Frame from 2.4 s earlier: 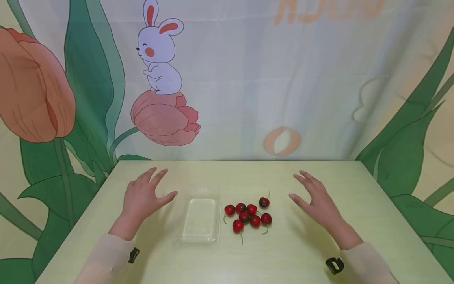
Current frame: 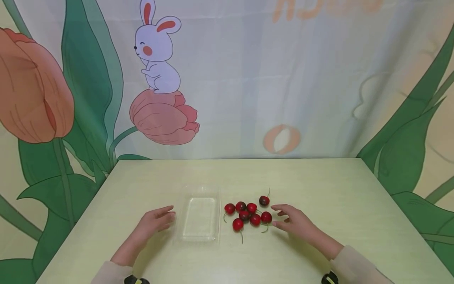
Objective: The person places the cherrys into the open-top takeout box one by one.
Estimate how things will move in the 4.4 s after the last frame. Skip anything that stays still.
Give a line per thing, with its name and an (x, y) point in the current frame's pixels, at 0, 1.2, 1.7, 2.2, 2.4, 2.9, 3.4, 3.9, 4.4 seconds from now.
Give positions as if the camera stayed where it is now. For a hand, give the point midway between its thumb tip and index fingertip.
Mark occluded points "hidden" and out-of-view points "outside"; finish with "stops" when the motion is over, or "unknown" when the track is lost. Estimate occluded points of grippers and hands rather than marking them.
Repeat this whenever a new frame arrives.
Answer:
red cherry with stem: (266, 217) (266, 217) (266, 217) (267, 217) (267, 217) (270, 213) (268, 208) (257, 206) (243, 203)
right hand: (267, 210) (262, 211) (263, 211) (263, 211) (263, 211) (265, 208) (264, 204) (254, 202) (241, 199)

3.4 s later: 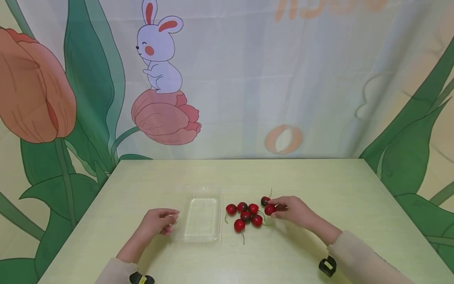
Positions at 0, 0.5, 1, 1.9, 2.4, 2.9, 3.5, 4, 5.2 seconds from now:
red cherry with stem: (270, 209) (258, 207) (245, 204) (221, 195) (210, 195) (203, 196) (196, 199) (194, 203) (192, 209)
right hand: (266, 205) (256, 203) (243, 199) (221, 191) (212, 191) (205, 192) (198, 195) (197, 199) (196, 205)

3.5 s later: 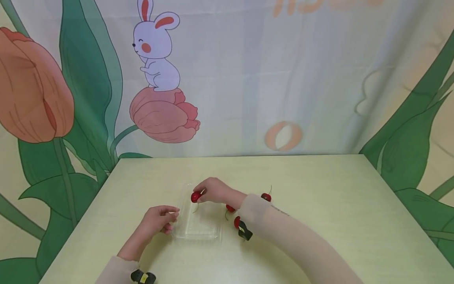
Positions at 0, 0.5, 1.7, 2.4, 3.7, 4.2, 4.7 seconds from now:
red cherry with stem: (196, 196) (194, 201) (192, 207) stops
right hand: (198, 193) (197, 196) (196, 203) (195, 202) (197, 198) (198, 196) (201, 193)

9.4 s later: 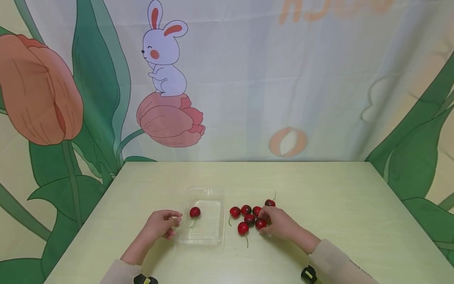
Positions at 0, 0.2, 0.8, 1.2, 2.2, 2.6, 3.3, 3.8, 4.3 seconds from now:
red cherry with dark patch: (261, 224) (261, 224) (261, 221) (259, 218) (247, 205) (239, 201) (225, 203) (217, 208) (209, 211)
right hand: (257, 219) (257, 219) (256, 218) (256, 215) (245, 201) (238, 198) (225, 199) (217, 204) (209, 207)

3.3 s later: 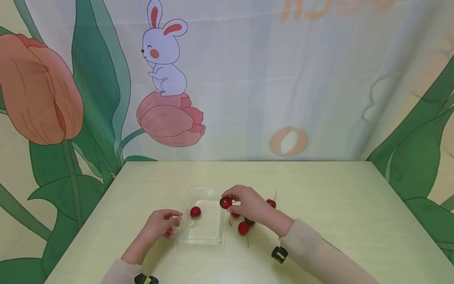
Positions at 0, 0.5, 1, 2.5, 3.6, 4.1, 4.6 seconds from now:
red cherry with dark patch: (226, 203) (217, 208) (209, 211) (197, 228) (198, 233) stops
right hand: (226, 199) (218, 204) (210, 206) (198, 222) stops

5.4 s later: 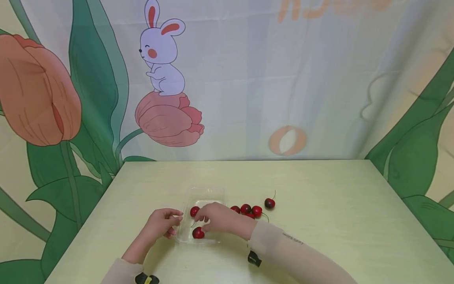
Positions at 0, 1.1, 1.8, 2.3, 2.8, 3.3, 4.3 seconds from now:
right hand: (201, 219) (212, 204) (235, 196) (248, 196) (259, 198) (264, 200) (265, 200)

